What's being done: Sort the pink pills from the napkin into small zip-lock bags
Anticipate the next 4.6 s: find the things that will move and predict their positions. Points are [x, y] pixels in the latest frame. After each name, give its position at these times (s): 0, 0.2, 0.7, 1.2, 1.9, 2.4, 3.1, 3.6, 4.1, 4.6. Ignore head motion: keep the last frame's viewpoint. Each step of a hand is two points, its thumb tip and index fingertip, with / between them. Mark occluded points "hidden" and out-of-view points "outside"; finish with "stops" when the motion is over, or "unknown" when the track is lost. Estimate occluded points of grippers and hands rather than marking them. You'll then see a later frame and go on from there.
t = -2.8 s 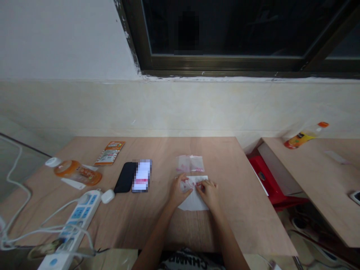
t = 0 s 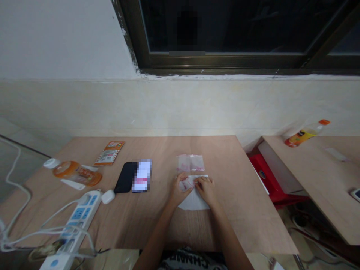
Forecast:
pink pills: [195, 182] [194, 182] [192, 185] [186, 186] [186, 185] [185, 186] [182, 183] [180, 183] [183, 184] [188, 177]
left hand: [191, 189]/[185, 173] [191, 189]/[185, 173] [192, 189]/[186, 173] [192, 189]/[186, 174] [191, 189]/[186, 174] [192, 188]/[186, 173] [183, 180]/[181, 174] [183, 184]/[184, 177] [186, 185]/[191, 180] [186, 182]/[193, 180]
right hand: [196, 184]/[194, 183] [196, 184]/[194, 183] [194, 181]/[194, 184] [196, 188]/[195, 186] [199, 181]/[198, 183] [195, 183]/[195, 183] [196, 182]/[195, 180] [193, 184]/[190, 179] stops

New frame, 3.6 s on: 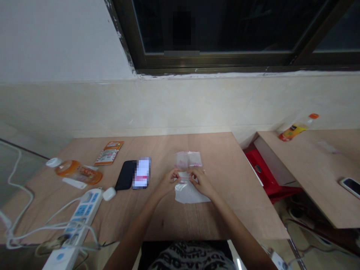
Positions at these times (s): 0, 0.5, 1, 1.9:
small clear zip-lock bag: [183, 177] [186, 178] [188, 175] [193, 155]
pink pills: [178, 178] [181, 179] [186, 173] [193, 162]
left hand: [181, 179]/[182, 173] [184, 180]/[189, 175] [184, 178]/[190, 175] [190, 151]/[195, 149]
right hand: [191, 179]/[187, 175] [190, 179]/[185, 174] [189, 177]/[187, 173] [206, 169]/[204, 172]

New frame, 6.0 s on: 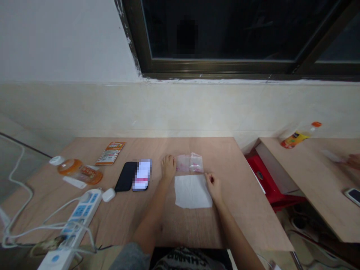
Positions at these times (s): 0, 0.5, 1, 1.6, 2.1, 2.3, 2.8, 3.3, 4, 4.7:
small clear zip-lock bag: [182, 163] [182, 163] [182, 163] [182, 163] [182, 163] [182, 163] [182, 163] [182, 163] [182, 162] [173, 162]
left hand: [174, 159]/[175, 159] [170, 164]/[171, 162] [232, 216]/[229, 209] [232, 230]/[230, 216] [233, 236]/[230, 216] [226, 223]/[224, 206] [199, 190]/[200, 187] [184, 170]/[181, 164] [182, 169]/[180, 165] [165, 162]/[166, 163]

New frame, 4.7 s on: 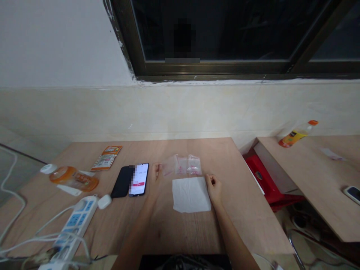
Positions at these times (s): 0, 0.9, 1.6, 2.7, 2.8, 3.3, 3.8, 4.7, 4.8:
small clear zip-lock bag: [169, 166] [181, 182] [184, 183] [188, 182] [188, 182] [187, 183] [184, 178] [184, 181] [184, 181]
left hand: [161, 166]/[163, 167] [176, 177]/[175, 175] [184, 185]/[185, 185] [182, 185]/[184, 188] [184, 185]/[185, 188] [178, 181]/[180, 181] [178, 181]/[180, 183] [175, 183]/[176, 180] [174, 183]/[175, 178]
right hand: [208, 176]/[208, 184] [188, 182]/[188, 185] [186, 187]/[182, 187] [196, 182]/[195, 185] [196, 183]/[195, 185] [194, 181]/[194, 185] [190, 180]/[192, 182] [194, 177]/[191, 181] [193, 177]/[190, 181]

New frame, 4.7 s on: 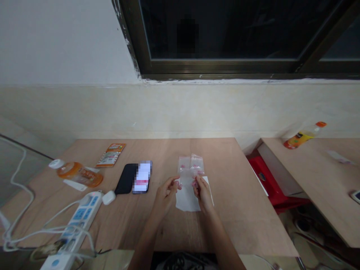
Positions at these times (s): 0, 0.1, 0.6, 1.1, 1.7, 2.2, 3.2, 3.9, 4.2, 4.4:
small clear zip-lock bag: [187, 180] [187, 180] [188, 181] [188, 182] [187, 183] [184, 184] [166, 188] [168, 185] stops
left hand: [179, 181]/[180, 178] [178, 181]/[178, 177] [183, 188]/[184, 186] [186, 191]/[186, 182] [182, 190]/[185, 183] [178, 188]/[181, 181] [169, 203]/[168, 197] [179, 190]/[176, 180] [188, 182]/[192, 174] [187, 182]/[192, 175]
right hand: [197, 176]/[194, 180] [197, 176]/[193, 180] [196, 177]/[195, 183] [195, 178]/[196, 185] [192, 179]/[194, 186] [190, 179]/[192, 188] [186, 182]/[188, 188] [185, 183]/[187, 186] [188, 185]/[187, 181] [188, 185]/[187, 182]

